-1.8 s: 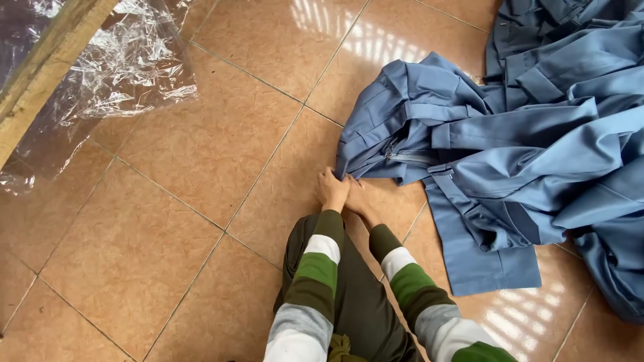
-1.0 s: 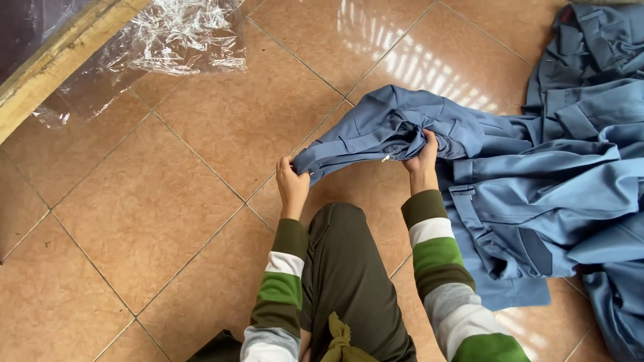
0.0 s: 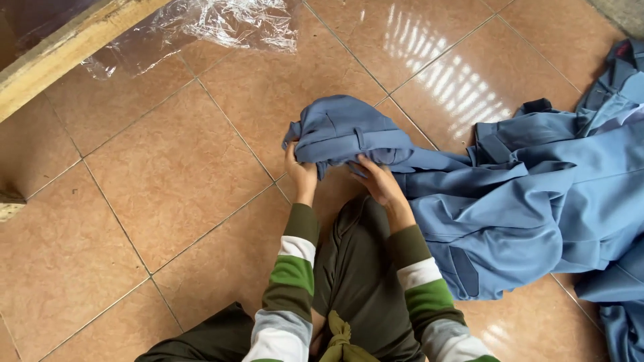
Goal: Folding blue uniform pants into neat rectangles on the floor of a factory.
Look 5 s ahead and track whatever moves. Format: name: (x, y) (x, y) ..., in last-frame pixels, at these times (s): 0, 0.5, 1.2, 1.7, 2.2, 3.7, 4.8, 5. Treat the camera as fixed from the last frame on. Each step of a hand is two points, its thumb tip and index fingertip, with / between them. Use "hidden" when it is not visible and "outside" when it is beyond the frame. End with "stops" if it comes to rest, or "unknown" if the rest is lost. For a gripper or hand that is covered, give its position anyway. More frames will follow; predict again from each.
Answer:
blue uniform pants: (357, 136) (367, 131) (290, 140) (219, 197) (228, 194) (237, 192) (211, 209) (213, 212)
left hand: (317, 147)/(306, 140) (289, 153)/(292, 142) (255, 183)/(239, 177) (197, 256)/(174, 266) (227, 260)/(198, 255) (258, 272)/(229, 252) (195, 283)/(176, 260) (194, 284)/(163, 260)
right hand: (355, 144)/(373, 153) (450, 112)/(442, 109) (302, 73)/(335, 76) (182, 202)/(222, 176) (256, 231)/(270, 222) (268, 260)/(281, 225) (245, 212)/(237, 200) (245, 223)/(239, 198)

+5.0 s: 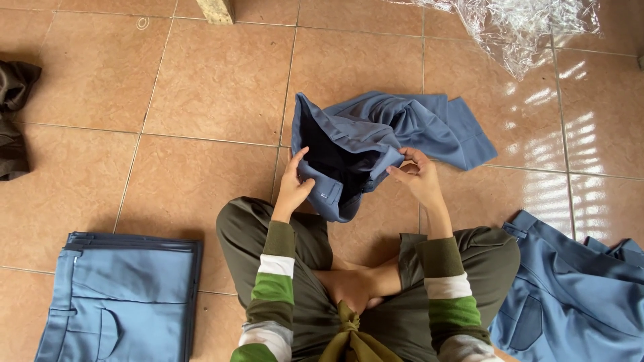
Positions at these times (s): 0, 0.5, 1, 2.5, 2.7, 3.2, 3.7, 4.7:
blue uniform pants: (374, 143) (374, 142) (367, 141) (377, 144) (377, 144) (377, 141) (374, 144) (369, 128)
left hand: (307, 182)/(306, 145) (323, 205)/(297, 160) (277, 147)/(284, 168) (309, 163)/(302, 151) (313, 163)/(303, 154) (334, 155)/(326, 141) (305, 145)/(297, 148) (314, 96)/(304, 98)
right hand: (389, 172)/(399, 150) (413, 144)/(418, 141) (396, 145)/(405, 148) (332, 198)/(328, 166) (330, 203)/(325, 166) (350, 163)/(357, 153) (392, 139)/(402, 135) (341, 186)/(365, 151)

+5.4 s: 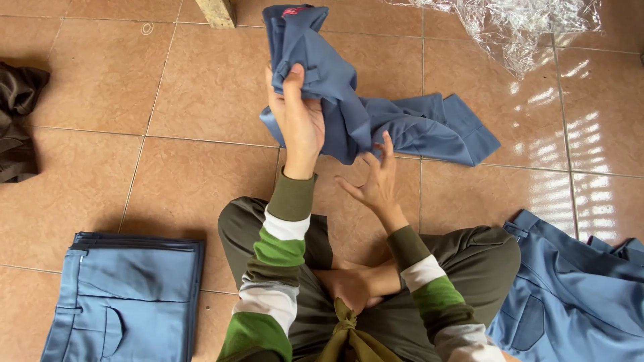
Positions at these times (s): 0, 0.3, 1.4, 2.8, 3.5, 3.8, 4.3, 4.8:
blue uniform pants: (357, 109) (362, 101) (374, 137) (305, 142) (278, 142) (274, 140) (278, 141) (286, 134)
left hand: (295, 70)/(293, 62) (309, 76)/(298, 56) (266, 141)/(259, 137) (269, 152)/(256, 150) (288, 139)/(289, 127) (247, 133)/(211, 149) (306, 181)/(283, 158) (275, 146)/(279, 134)
right hand: (340, 172)/(363, 151) (341, 148)/(365, 135) (389, 166)/(391, 165) (408, 175)/(422, 143) (383, 138)/(380, 135) (358, 166)/(383, 139) (404, 149)/(407, 154) (468, 142)/(487, 132)

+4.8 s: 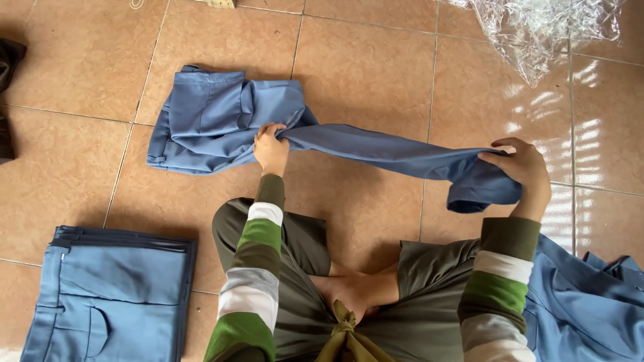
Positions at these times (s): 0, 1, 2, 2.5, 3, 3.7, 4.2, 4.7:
blue uniform pants: (292, 133) (311, 137) (291, 136) (283, 140) (285, 141) (288, 140) (298, 142) (309, 156)
left hand: (279, 143)/(283, 131) (324, 174)/(309, 154) (248, 152)/(216, 144) (229, 148)/(201, 149) (317, 159)/(309, 154) (290, 146)/(266, 141) (434, 148)/(412, 129) (369, 205)/(357, 180)
right hand: (483, 155)/(502, 146) (426, 205)/(445, 176) (405, 196)/(423, 170) (405, 199)/(424, 172) (405, 197)/(423, 170) (403, 196)/(422, 170) (404, 197)/(424, 170) (423, 196)/(432, 191)

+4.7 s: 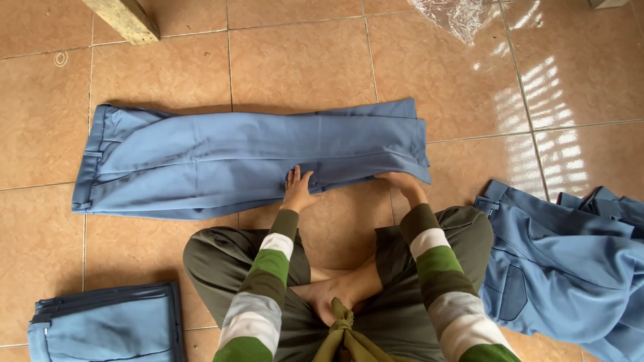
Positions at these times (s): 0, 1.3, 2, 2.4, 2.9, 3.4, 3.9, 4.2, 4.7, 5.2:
blue uniform pants: (257, 161) (264, 155) (263, 157) (268, 153) (281, 153) (294, 148) (295, 144) (289, 141) (293, 140) (287, 136)
left hand: (326, 193)/(311, 172) (284, 194)/(275, 178) (269, 199)/(265, 194) (256, 169)/(250, 161) (211, 133)/(208, 120) (216, 126)/(209, 117) (200, 117)/(199, 115) (215, 114)/(200, 105) (215, 111)/(213, 112) (222, 107)/(204, 88)
right hand: (373, 172)/(384, 165) (434, 146)/(438, 154) (349, 167)/(357, 143) (349, 166)/(364, 141) (365, 164)/(392, 132) (383, 152)/(409, 126) (410, 152)/(427, 128) (388, 153)/(410, 127) (343, 101)/(343, 94) (340, 103)/(347, 87)

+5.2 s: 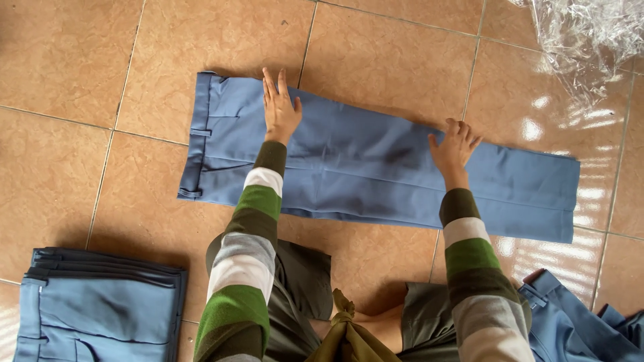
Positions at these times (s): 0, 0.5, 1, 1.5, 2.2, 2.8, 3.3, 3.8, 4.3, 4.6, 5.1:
blue uniform pants: (364, 163) (360, 156) (342, 157) (309, 145) (311, 153) (311, 153) (311, 153) (311, 153) (312, 155) (309, 157) (298, 152)
left hand: (297, 101)/(285, 73) (324, 143)/(293, 118) (335, 164)/(314, 139) (311, 159)/(289, 135) (321, 175)/(305, 155) (324, 180)/(308, 156) (324, 181)/(310, 156) (324, 180)/(310, 158) stops
right hand: (429, 138)/(445, 124) (384, 168)/(402, 151) (405, 183)/(422, 167) (430, 198)/(448, 180) (404, 181)/(424, 165) (454, 180)/(471, 163) (326, 179)/(328, 158) (441, 162)/(453, 142) (498, 180)/(509, 182) (486, 183)/(497, 182) (421, 178)/(437, 165)

